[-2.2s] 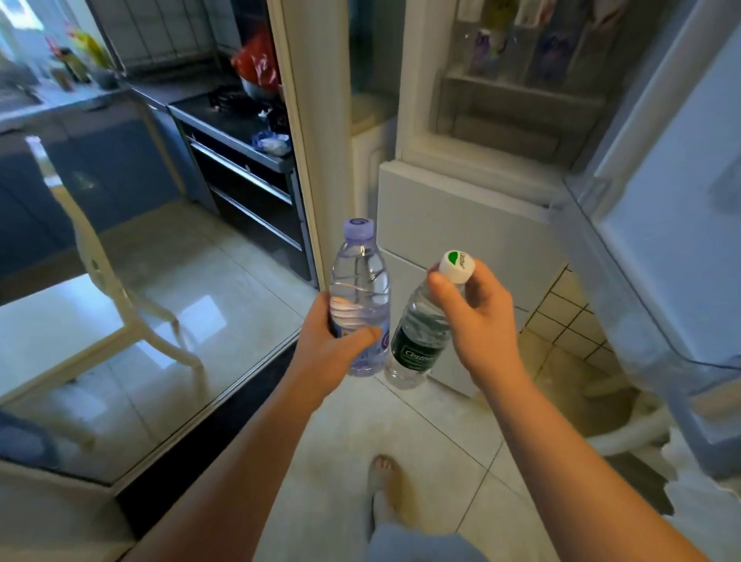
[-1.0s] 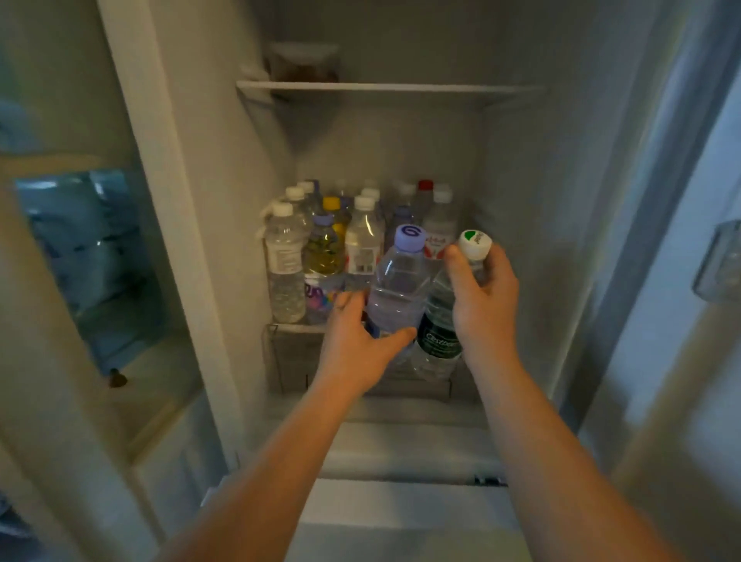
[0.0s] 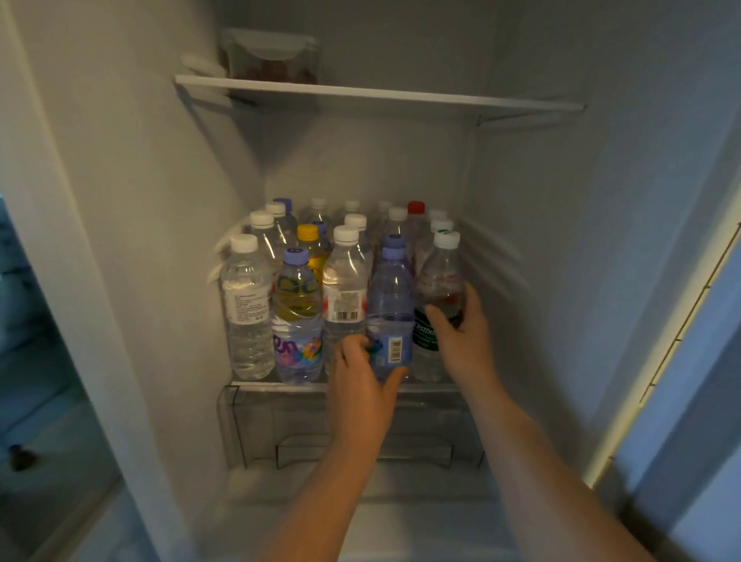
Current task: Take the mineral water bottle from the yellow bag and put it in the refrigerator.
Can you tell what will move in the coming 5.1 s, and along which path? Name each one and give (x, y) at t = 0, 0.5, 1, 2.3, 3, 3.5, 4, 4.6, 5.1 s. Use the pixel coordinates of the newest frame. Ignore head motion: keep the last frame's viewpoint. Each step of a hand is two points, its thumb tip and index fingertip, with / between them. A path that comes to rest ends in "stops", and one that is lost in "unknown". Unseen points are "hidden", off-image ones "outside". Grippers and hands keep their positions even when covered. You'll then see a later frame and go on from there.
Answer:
water bottle with purple cap: (391, 315) (388, 313) (377, 303) (377, 303) hidden hidden hidden hidden hidden
water bottle with green label: (438, 307) (433, 301) (420, 293) (420, 293) hidden hidden hidden hidden hidden
left hand: (405, 371)/(372, 348) (395, 373)/(377, 370) (377, 462)/(348, 403) unknown
right hand: (430, 306)/(442, 276) (422, 356)/(433, 333) (404, 439)/(436, 391) unknown

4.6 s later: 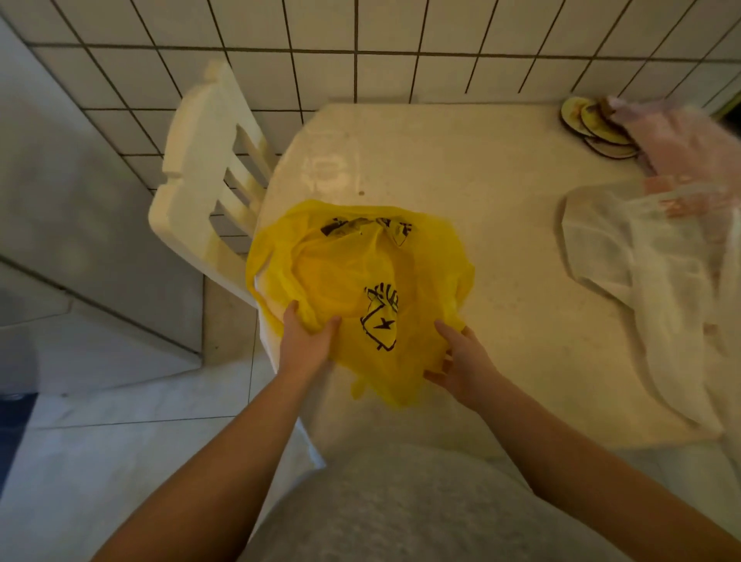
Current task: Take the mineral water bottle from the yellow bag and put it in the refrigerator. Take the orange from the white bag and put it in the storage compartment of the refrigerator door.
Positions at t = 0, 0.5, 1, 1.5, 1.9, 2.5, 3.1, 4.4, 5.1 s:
yellow plastic bag: (365, 292) (356, 216) (358, 139) stops
white plastic bag: (660, 284) (660, 284) (660, 284) (660, 284) (660, 284) (660, 284) (590, 286) (527, 262) (397, 286)
left hand: (337, 311)/(291, 298) (355, 224)/(321, 215) (357, 135)/(327, 126) (367, 175)/(343, 156) (414, 264)/(395, 228) (607, 323)/(578, 275) (722, 304)/(659, 304) (553, 164)/(569, 170) (281, 211)/(308, 222)
right hand: (433, 323)/(444, 321) (413, 226)/(416, 222) (403, 139)/(406, 138) (410, 172)/(431, 165) (439, 254)/(456, 215) (655, 318)/(673, 277) (714, 321)/outside outside (537, 154)/(536, 162)

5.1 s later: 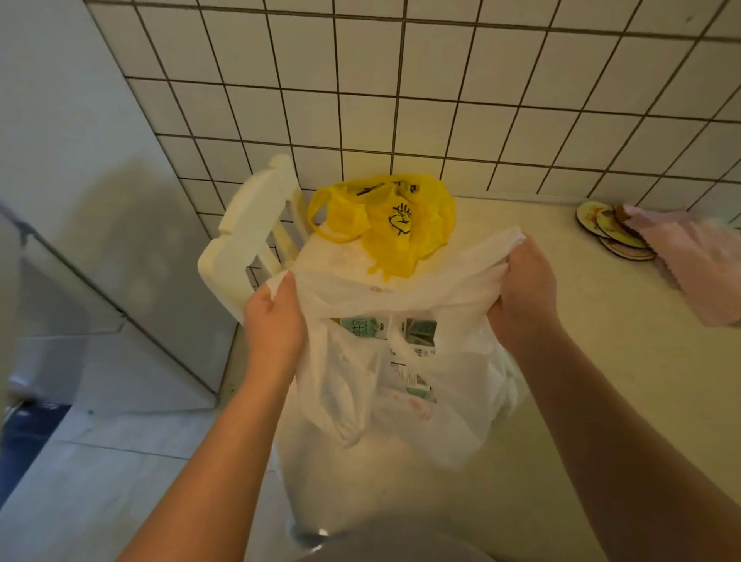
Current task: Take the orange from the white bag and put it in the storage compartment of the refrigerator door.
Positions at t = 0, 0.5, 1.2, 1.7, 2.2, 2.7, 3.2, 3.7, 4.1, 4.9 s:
white plastic bag: (399, 353) (403, 377) (411, 349) (404, 383) (405, 346) (395, 338) (391, 339) (401, 346) (408, 353) (395, 354)
left hand: (284, 269)/(303, 280) (342, 359)/(334, 309) (317, 227)/(318, 237) (334, 267)/(319, 254) (322, 336)/(343, 314) (306, 367)/(310, 361) (356, 408)/(365, 390) (399, 379)/(392, 373) (395, 297)/(403, 271) (372, 269)/(365, 273)
right hand: (501, 249)/(494, 255) (494, 276)/(490, 260) (464, 209)/(451, 203) (417, 260)/(436, 240) (369, 356)/(375, 314) (414, 342)/(406, 340) (470, 384)/(459, 370) (471, 363)/(488, 330) (475, 313)/(497, 286) (425, 276)/(431, 247)

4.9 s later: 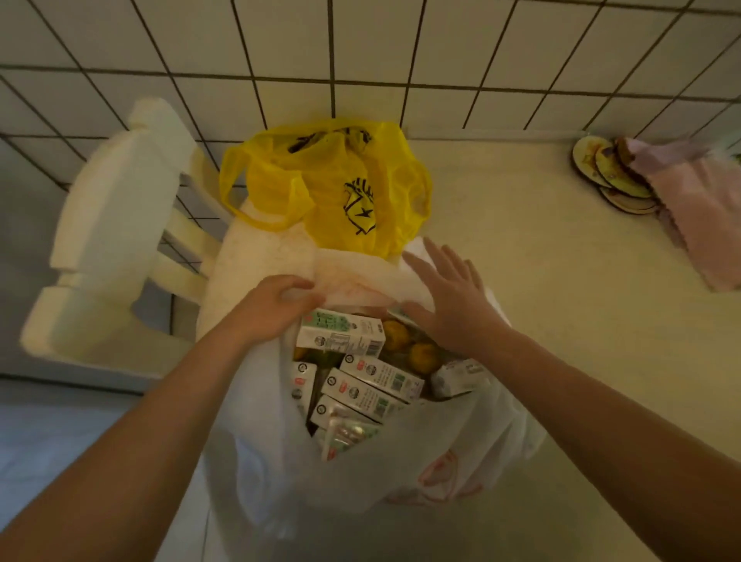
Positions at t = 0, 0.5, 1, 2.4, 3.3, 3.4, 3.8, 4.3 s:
white plastic bag: (370, 388) (375, 381) (376, 373) (374, 363) stops
small white and green drink carton: (340, 333) (333, 331) (347, 399) (349, 400) (349, 400) (349, 400) (349, 400) hidden
orange: (296, 347) (296, 347) (296, 347) (279, 339) outside outside hidden hidden
orange: hidden hidden (319, 328) (315, 309) outside outside outside hidden
left hand: (325, 293)/(315, 286) (270, 345)/(275, 331) (264, 355)/(270, 329) (287, 360)/(281, 323) outside outside outside unknown
right hand: (403, 297)/(407, 249) (345, 352)/(337, 310) (360, 418)/(354, 363) (311, 325)/(312, 291) outside outside outside unknown

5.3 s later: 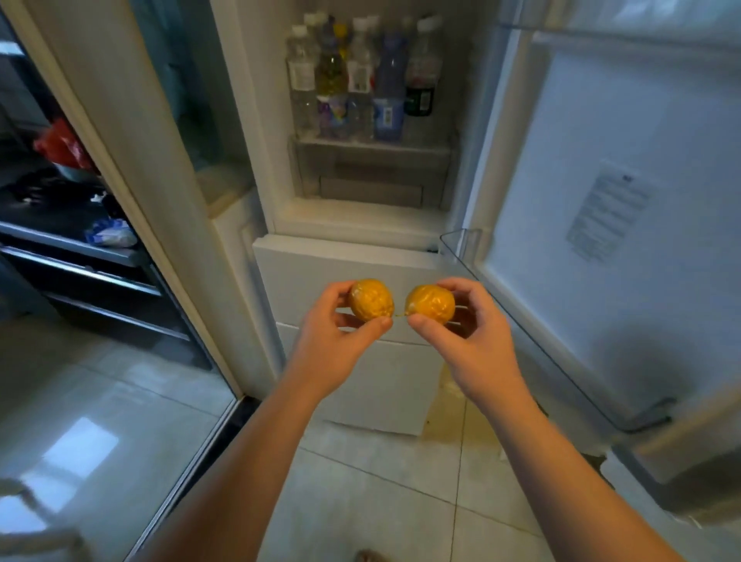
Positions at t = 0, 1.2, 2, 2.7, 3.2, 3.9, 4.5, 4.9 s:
orange: (372, 300) (478, 253) (471, 259) (466, 264) (466, 264) (466, 264) hidden hidden
orange: (430, 305) (497, 273) (498, 274) (498, 275) (498, 275) (498, 275) hidden hidden
left hand: (388, 318)/(367, 288) (470, 252)/(461, 251) (430, 228)/(433, 203) (304, 309)/(275, 271) (324, 453)/(284, 390) outside outside outside
right hand: (410, 317)/(434, 286) (492, 273)/(496, 283) (422, 228)/(455, 182) (317, 328)/(347, 261) (346, 470)/(378, 371) outside outside outside

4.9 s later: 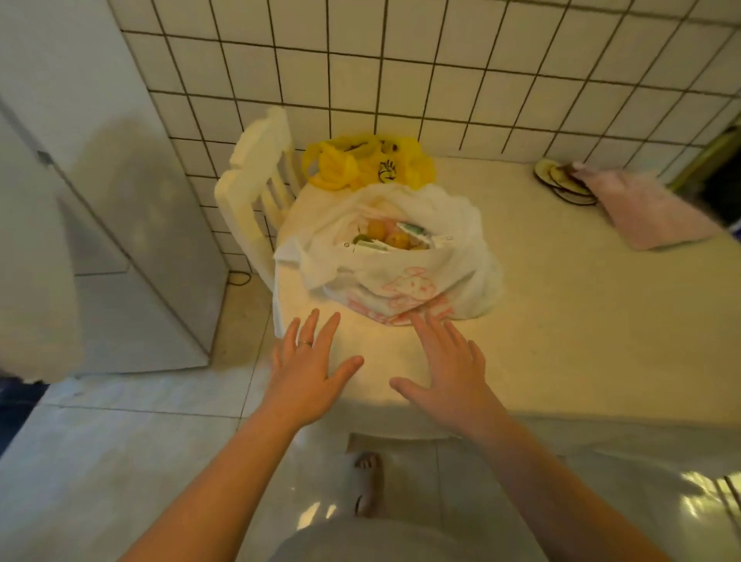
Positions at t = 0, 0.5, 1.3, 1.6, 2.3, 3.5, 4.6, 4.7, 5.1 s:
partly green orange: (361, 239) (361, 239) (365, 227) (365, 232) (361, 197) (192, 445) outside outside outside
orange: (377, 229) (377, 229) (378, 226) (375, 230) (414, 193) (282, 429) outside outside outside
left hand: (359, 353)/(335, 310) (381, 238)/(367, 229) (372, 239)/(367, 238) (369, 241)/(365, 236) (366, 207)/(357, 192) (180, 427)/(188, 433) outside outside outside
right hand: (388, 373)/(415, 307) (420, 245)/(417, 225) (379, 226)/(372, 217) (379, 233)/(368, 219) (402, 208)/(411, 179) (255, 464)/(278, 387) outside outside outside

